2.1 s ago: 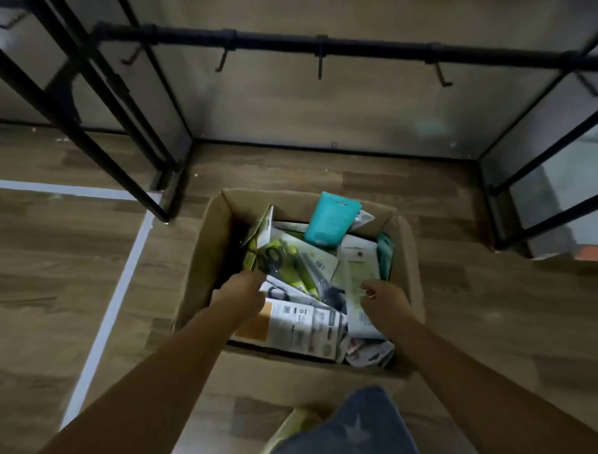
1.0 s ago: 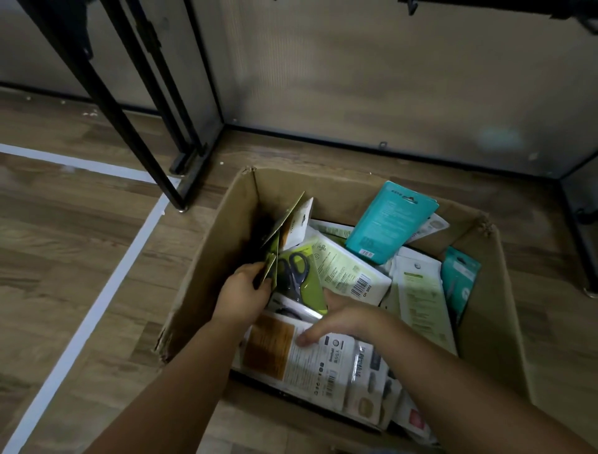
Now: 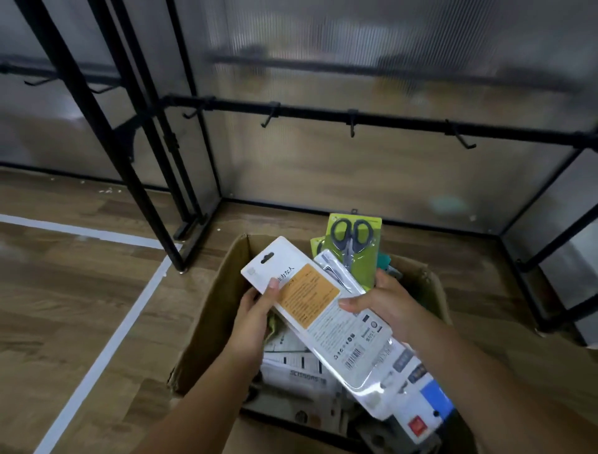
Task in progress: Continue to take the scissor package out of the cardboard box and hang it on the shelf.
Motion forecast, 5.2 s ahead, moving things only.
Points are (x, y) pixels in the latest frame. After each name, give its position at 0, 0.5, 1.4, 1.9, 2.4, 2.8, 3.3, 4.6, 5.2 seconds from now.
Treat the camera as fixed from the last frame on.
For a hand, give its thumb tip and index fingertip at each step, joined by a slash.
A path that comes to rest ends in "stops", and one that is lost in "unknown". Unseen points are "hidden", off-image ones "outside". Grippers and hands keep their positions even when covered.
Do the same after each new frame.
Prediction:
white scissors pack with orange back label: (318, 311) outside hidden hidden hidden hidden hidden hidden hidden
white scissors pack: (366, 360) (451, 92) hidden hidden hidden hidden hidden hidden hidden
lime green scissors pack: (351, 251) outside hidden hidden hidden hidden hidden hidden hidden
lime green scissors pack: (319, 247) outside hidden hidden hidden hidden hidden hidden hidden
blue and white scissors pouch: (420, 404) (586, 90) hidden hidden hidden hidden hidden hidden hidden
left hand: (280, 279)/(275, 281) outside unknown
right hand: (338, 311)/(339, 279) outside unknown

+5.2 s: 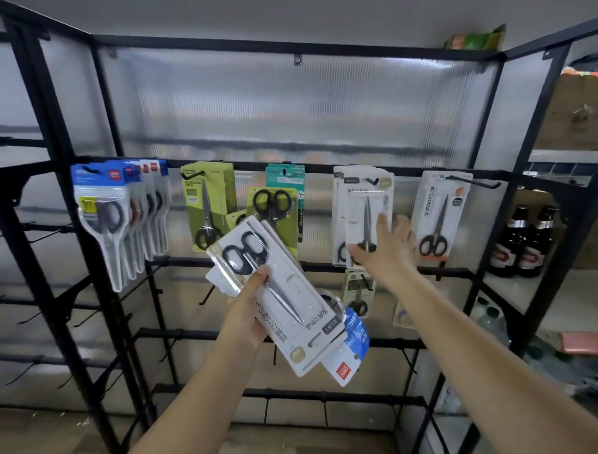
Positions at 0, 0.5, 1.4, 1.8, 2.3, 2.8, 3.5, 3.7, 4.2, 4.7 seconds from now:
white scissors pack with orange back label: (368, 223) (354, 221) (354, 221) (354, 221) (354, 221) (354, 221) (354, 221) (354, 221) hidden hidden
white scissors pack: (278, 292) (275, 293) (289, 260) (305, 257) (299, 281) (297, 278) (354, 232) (360, 240) (367, 231) (351, 224)
white scissors pack: (283, 307) (276, 321) (272, 296) (264, 286) (248, 295) (245, 296) (249, 275) (255, 276) (266, 272) (274, 264)
lime green scissors pack: (273, 217) (279, 215) (248, 235) (241, 209) (212, 230) (200, 242) (214, 211) (225, 205) (240, 196) (250, 189)
lime green scissors pack: (237, 220) (241, 217) (224, 237) (210, 239) (187, 247) (177, 266) (189, 243) (197, 237) (209, 227) (220, 222)
lime green scissors pack with white back: (220, 279) (222, 279) (223, 279) (208, 278) (187, 282) (183, 300) (188, 276) (194, 273) (203, 263) (215, 254)
blue and white scissors pouch: (344, 346) (340, 373) (339, 374) (326, 361) (309, 344) (314, 335) (307, 332) (309, 338) (311, 338) (317, 332)
left hand: (271, 269)/(276, 269) (241, 267)/(275, 267) (275, 286)/(282, 275) (265, 282)/(266, 274) (243, 273)/(245, 273) (237, 279)/(239, 277) (246, 273)/(242, 268) (250, 274)/(243, 268) (261, 270)/(254, 259) (272, 264)/(262, 252)
right hand: (345, 243)/(377, 211) (294, 311)/(306, 300) (311, 274)/(312, 275) (328, 272)/(326, 269) (330, 266)/(346, 246) (339, 293)/(341, 288) (388, 211)/(387, 202) (383, 203)/(376, 188) (381, 181)/(384, 168) (350, 210)/(349, 191)

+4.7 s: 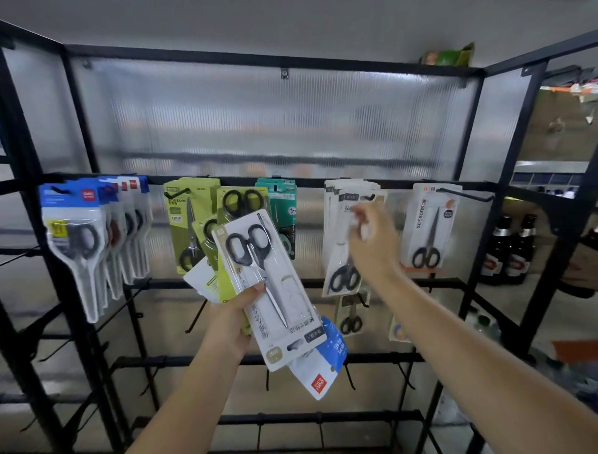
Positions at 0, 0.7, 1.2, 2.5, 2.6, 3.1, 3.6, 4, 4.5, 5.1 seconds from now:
white scissors pack: (351, 243) (362, 229) (362, 229) hidden hidden hidden hidden hidden hidden hidden
white scissors pack: (269, 288) (304, 271) (302, 287) (364, 251) (371, 250) (364, 246) (360, 242) stops
lime green scissors pack: (241, 208) (246, 262) (223, 263) (239, 269) (239, 270) (232, 272) (281, 277) (312, 269) (273, 320) (186, 313)
lime green scissors pack: (209, 243) (211, 248) (181, 254) (197, 254) (196, 253) (190, 257) (248, 258) (264, 287) (236, 311) (121, 287)
lime green scissors pack with white back: (204, 279) (205, 291) (181, 297) (193, 297) (193, 298) (187, 299) (226, 303) (225, 315) (186, 351) (72, 336)
blue and white scissors pouch: (318, 360) (322, 374) (303, 357) (301, 362) (300, 362) (294, 369) (322, 408) (328, 414) outside (189, 413)
left hand: (266, 287)/(256, 275) (259, 285)/(269, 278) (239, 287)/(235, 277) (244, 293)/(242, 288) (244, 294)/(242, 287) (237, 293)/(237, 288) (279, 315)/(279, 296) (277, 329)/(273, 306) (239, 369)/(233, 345) (125, 326)/(127, 311)
right hand: (348, 227)/(346, 208) (317, 279)/(317, 258) (324, 270)/(343, 237) (383, 199)/(388, 174) (384, 198)/(388, 173) (385, 225)/(380, 187) (279, 290)/(284, 278) (300, 276)/(313, 290) (306, 295)/(316, 274) (240, 316)/(246, 308)

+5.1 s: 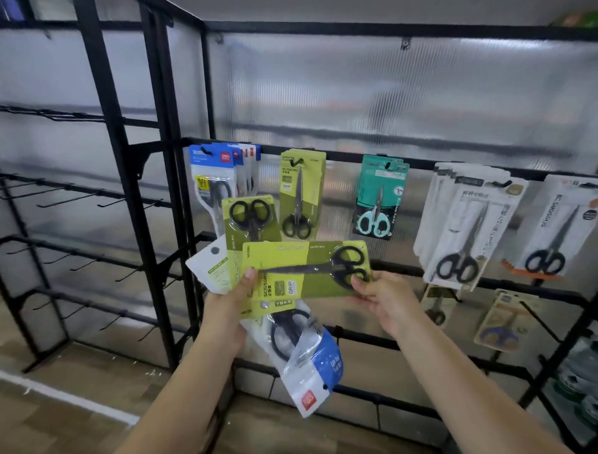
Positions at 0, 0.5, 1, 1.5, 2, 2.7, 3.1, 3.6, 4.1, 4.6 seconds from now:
lime green scissors pack: (306, 270) (239, 257) (239, 248) (244, 252) (273, 207) (280, 202) (277, 195) stops
lime green scissors pack: (252, 239) (238, 218) (250, 203) (258, 193) (237, 239) (224, 237) (227, 245) (247, 248) (249, 247) (256, 256)
lime green scissors pack with white back: (217, 271) (183, 243) (209, 250) (212, 243) (189, 242) (173, 241) (176, 248) (197, 274) (202, 262) (190, 257)
blue and white scissors pouch: (301, 356) (250, 339) (247, 341) (232, 339) (232, 332) (224, 329) (223, 338) (247, 349) hidden hidden
left hand: (255, 271)/(253, 260) (224, 252)/(227, 240) (239, 260)/(238, 248) (239, 260)/(240, 243) (222, 255)/(222, 243) (208, 251)/(208, 241) (210, 260)/(212, 249) (204, 253)/(213, 246) (215, 241)/(214, 235) (197, 241)/(197, 226)
right hand: (345, 283)/(351, 277) (278, 278)/(279, 266) (264, 279)/(270, 269) (252, 279)/(255, 268) (282, 225)/(310, 189) (285, 221)/(307, 189) (238, 248)/(242, 243) (259, 266)/(249, 248) (255, 265)/(250, 243) (265, 261)/(290, 252)

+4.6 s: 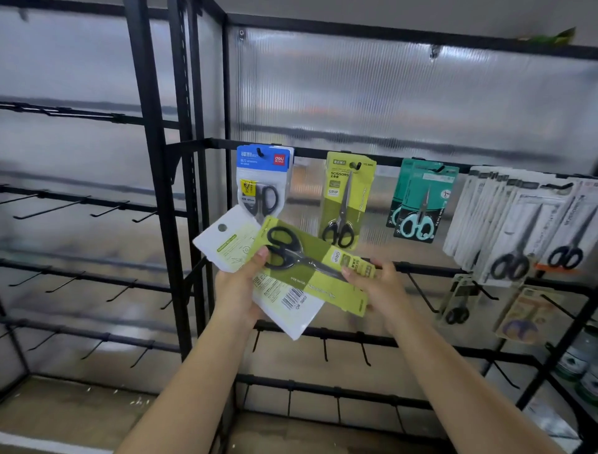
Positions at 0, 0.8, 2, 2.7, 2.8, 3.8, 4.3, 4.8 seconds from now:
lime green scissors pack: (313, 266) (353, 217) (343, 203) (343, 203) (343, 203) hidden hidden hidden
lime green scissors pack with white back: (257, 271) (248, 272) (348, 278) outside outside (362, 211) (351, 207) (344, 211)
left hand: (268, 253)/(259, 236) (255, 251)/(249, 241) (372, 270)/(355, 261) (569, 295)/(567, 273) (579, 297)/(583, 274) (354, 249)/(354, 234) (333, 231)/(336, 220) (338, 335)/(338, 329)
right hand: (337, 271)/(352, 260) (367, 166)/(376, 145) (336, 336)/(333, 291) outside outside (375, 209)/(382, 181) (357, 225)/(360, 197) (371, 342)/(363, 329)

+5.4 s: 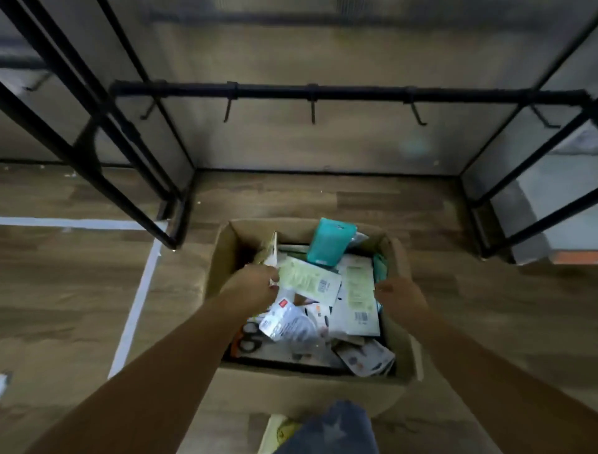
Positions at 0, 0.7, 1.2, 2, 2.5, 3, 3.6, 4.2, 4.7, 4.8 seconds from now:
bunch of white-orange, green and teal scissors packs: (358, 295) (358, 295) (348, 278) (361, 276) (372, 281) (354, 262) hidden hidden hidden hidden
left hand: (274, 282)/(277, 278) (297, 308)/(293, 302) (295, 307)/(289, 299) (295, 307)/(291, 296) (294, 307)/(290, 296) (323, 254)/(319, 250) unknown
right hand: (379, 296)/(377, 292) (346, 297)/(360, 300) (319, 309)/(363, 284) (345, 297)/(368, 279) (362, 299)/(372, 287) (363, 282)/(361, 254) unknown

